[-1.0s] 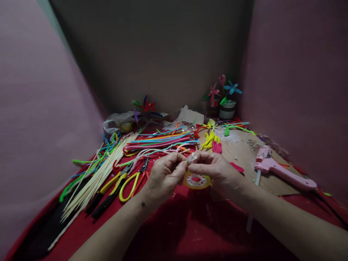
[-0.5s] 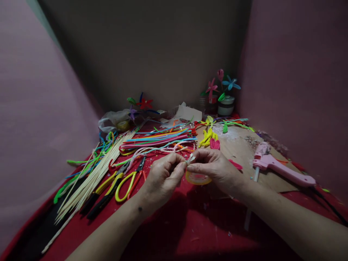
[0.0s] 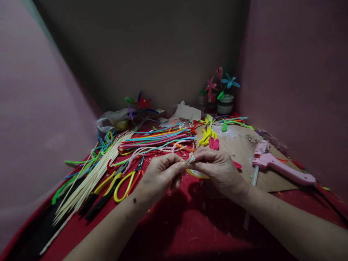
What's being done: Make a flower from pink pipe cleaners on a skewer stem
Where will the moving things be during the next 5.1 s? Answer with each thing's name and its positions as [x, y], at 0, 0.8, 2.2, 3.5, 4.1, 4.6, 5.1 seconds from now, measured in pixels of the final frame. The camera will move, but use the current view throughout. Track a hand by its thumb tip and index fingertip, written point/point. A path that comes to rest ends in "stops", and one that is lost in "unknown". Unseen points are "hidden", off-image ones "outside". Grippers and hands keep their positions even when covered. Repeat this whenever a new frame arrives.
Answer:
yellow tape roll: [199, 171] [200, 173] [197, 177] [198, 176] [200, 174] [199, 181] [196, 182]
left hand: [187, 164]/[183, 174] [187, 167]/[188, 169] [188, 167]/[188, 166] [185, 167]/[189, 165] [186, 166]/[188, 167] stops

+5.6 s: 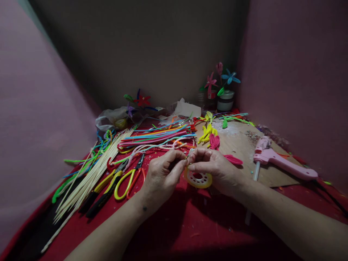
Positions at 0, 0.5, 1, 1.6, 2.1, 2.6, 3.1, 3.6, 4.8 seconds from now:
yellow tape roll: [198, 177] [197, 177] [198, 172] [201, 171] [198, 171] [199, 173] [199, 171] [200, 177] [209, 175]
left hand: [186, 162]/[187, 165] [186, 162]/[187, 165] [188, 162]/[187, 165] [191, 163]/[192, 168] [188, 163]/[188, 166] [189, 161]/[187, 172] [190, 162]/[188, 168] [190, 161]/[185, 171] [191, 159]/[191, 162]
right hand: [189, 168]/[192, 163] [189, 164]/[191, 162] [190, 161]/[190, 158] [193, 158]/[194, 157] [191, 159]/[190, 152] [192, 161]/[191, 159] [192, 158]/[190, 154] [187, 163]/[188, 168] [192, 158]/[193, 157]

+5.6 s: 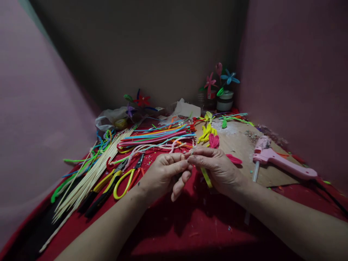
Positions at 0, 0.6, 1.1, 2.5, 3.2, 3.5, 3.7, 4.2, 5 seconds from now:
left hand: [190, 161]/[190, 172] [188, 159]/[188, 166] [190, 160]/[191, 164] [188, 158]/[189, 167] [189, 159]/[189, 161] [188, 160]/[189, 161] [188, 158]/[188, 165] [195, 164]/[193, 163] [190, 158]/[195, 167]

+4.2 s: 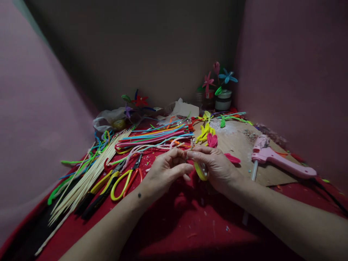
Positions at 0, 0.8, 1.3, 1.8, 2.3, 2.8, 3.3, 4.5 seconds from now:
left hand: [193, 164]/[191, 163] [187, 158]/[192, 168] [187, 161]/[187, 163] [186, 158]/[185, 167] [186, 160]/[185, 164] [185, 159]/[187, 167] [186, 161]/[184, 165] [183, 157]/[181, 166]
right hand: [188, 155]/[189, 157] [188, 158]/[186, 160] [187, 156]/[184, 155] [186, 159]/[182, 156] [186, 158]/[184, 156] [186, 160]/[182, 155] [188, 157]/[187, 155] [186, 161]/[185, 162]

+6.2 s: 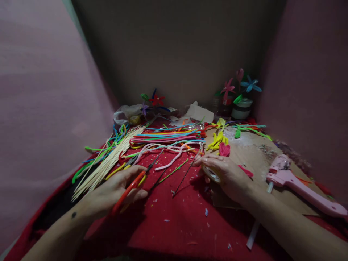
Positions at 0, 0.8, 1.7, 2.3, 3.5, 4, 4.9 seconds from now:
yellow tape roll: [213, 173] [212, 174] [212, 174] [212, 177] [213, 180] [214, 193] [221, 192]
thin stem with white stamens: [188, 170] [196, 163] [186, 176] [199, 164] [197, 169] [191, 167] [196, 168]
scissors with yellow and red handles: [138, 183] [173, 189] [152, 175] [143, 169] stops
left hand: [145, 191]/[148, 177] [182, 201]/[182, 204] unknown
right hand: [203, 161]/[198, 166] [202, 165]/[200, 167] [204, 163]/[197, 166] [205, 166]/[200, 168] [205, 178]/[200, 173] [209, 194]/[203, 192] [200, 159]/[201, 164]

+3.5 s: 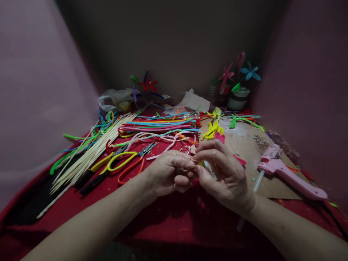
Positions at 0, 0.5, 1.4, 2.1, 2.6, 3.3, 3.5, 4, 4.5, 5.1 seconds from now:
yellow tape roll: [208, 170] [207, 182] [214, 181] stops
thin stem with white stamens: [191, 159] [184, 157] [190, 158] [195, 160] [197, 153] [184, 135] [183, 135] [193, 150] [194, 150] [194, 147]
pink pipe cleaner petal: [240, 160] [240, 160] hidden hidden hidden hidden [233, 157] [210, 141] [207, 147] [207, 149]
left hand: [195, 169]/[190, 174] [180, 167]/[175, 170] [187, 165]/[184, 171] [196, 172]/[189, 175] [202, 155]/[197, 166] [188, 140]/[187, 143] [186, 138]/[187, 143] [203, 158]/[198, 160] [206, 162]/[202, 161] [202, 157]/[198, 161]
right hand: [200, 168]/[194, 163] [203, 184]/[197, 182] [195, 148]/[195, 154] [198, 148]/[199, 160] [208, 140]/[199, 142] [224, 153]/[221, 154] [223, 144]/[219, 147] [205, 156]/[195, 153] [215, 140]/[212, 137] [215, 145]/[212, 140]

